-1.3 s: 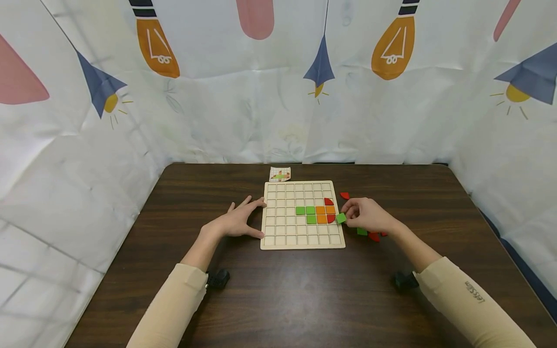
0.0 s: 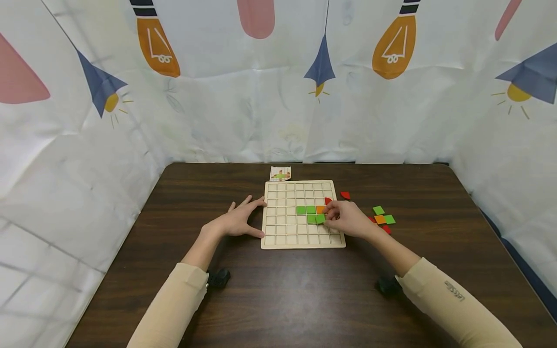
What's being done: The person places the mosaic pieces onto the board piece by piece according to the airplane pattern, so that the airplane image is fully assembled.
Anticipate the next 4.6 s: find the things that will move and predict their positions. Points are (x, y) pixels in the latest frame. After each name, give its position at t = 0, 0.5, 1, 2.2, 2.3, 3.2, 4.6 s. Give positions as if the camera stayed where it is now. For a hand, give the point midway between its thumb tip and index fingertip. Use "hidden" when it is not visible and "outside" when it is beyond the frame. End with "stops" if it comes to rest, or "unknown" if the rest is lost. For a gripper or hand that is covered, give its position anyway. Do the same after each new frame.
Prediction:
green square mosaic tile: (320, 218) (313, 215) (308, 217) (302, 219) stops
right hand: (316, 221) (309, 219) (303, 220) (296, 220) (297, 219) (328, 214) (375, 209)

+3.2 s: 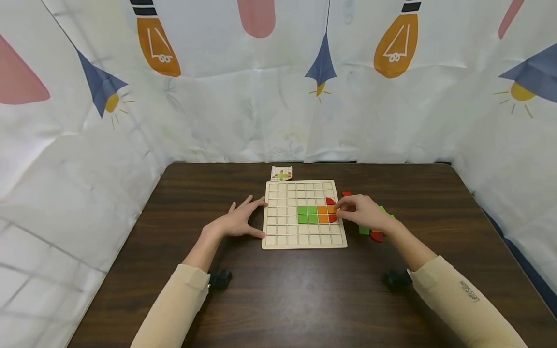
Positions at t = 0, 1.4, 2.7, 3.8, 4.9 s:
green square mosaic tile: (382, 208) (382, 208) (374, 206) (356, 207) (337, 210)
right hand: (329, 214) (376, 209) (370, 210) (351, 210) (331, 213)

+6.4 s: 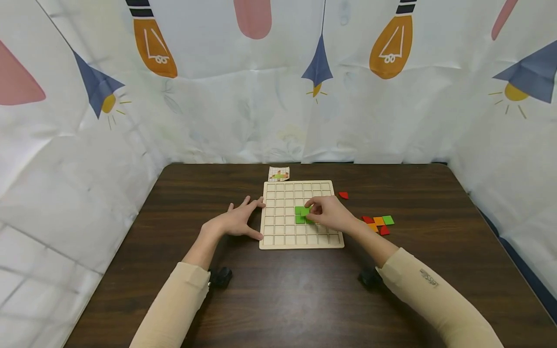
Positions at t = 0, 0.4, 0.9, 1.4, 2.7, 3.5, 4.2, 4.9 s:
green square mosaic tile: (305, 212) (298, 211) (293, 209) stops
green square mosaic tile: (360, 230) (360, 230) (360, 230) (360, 230) (360, 230) (360, 230) (360, 230) (351, 218)
right hand: (297, 215) (290, 214) (285, 212) (282, 212) (303, 218) (338, 223) (354, 227) (348, 218)

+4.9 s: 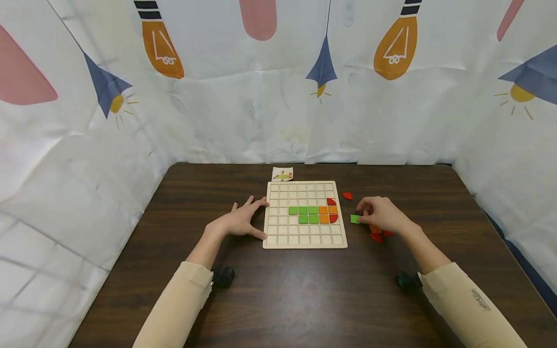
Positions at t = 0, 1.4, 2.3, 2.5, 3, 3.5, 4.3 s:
green square mosaic tile: (355, 218) (348, 212) (327, 213) (321, 213) (309, 216) (299, 218) (293, 218)
right hand: (352, 218) (344, 216) (321, 216) (315, 217) (303, 220) (292, 222) (285, 221)

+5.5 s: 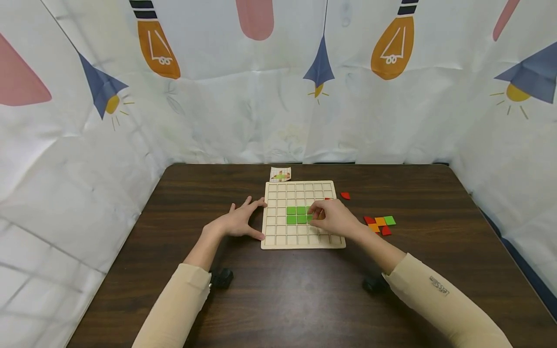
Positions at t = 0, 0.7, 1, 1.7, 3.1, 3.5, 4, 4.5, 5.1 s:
green square mosaic tile: (390, 220) (390, 220) (390, 220) (390, 220) (388, 217) (384, 210) (369, 210) (348, 211) (331, 214)
right hand: (302, 222) (338, 218) (353, 215) (381, 216) (384, 221) (382, 214) (367, 212) (345, 213) (327, 217)

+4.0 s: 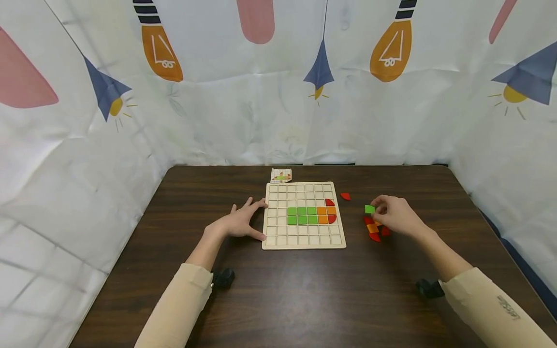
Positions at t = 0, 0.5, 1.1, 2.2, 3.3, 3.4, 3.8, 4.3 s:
green square mosaic tile: (369, 210) (349, 211) (332, 214) (299, 220) (284, 219) stops
right hand: (367, 212) (346, 213) (327, 217) (293, 223) (276, 222) (275, 222) (273, 222) (282, 222)

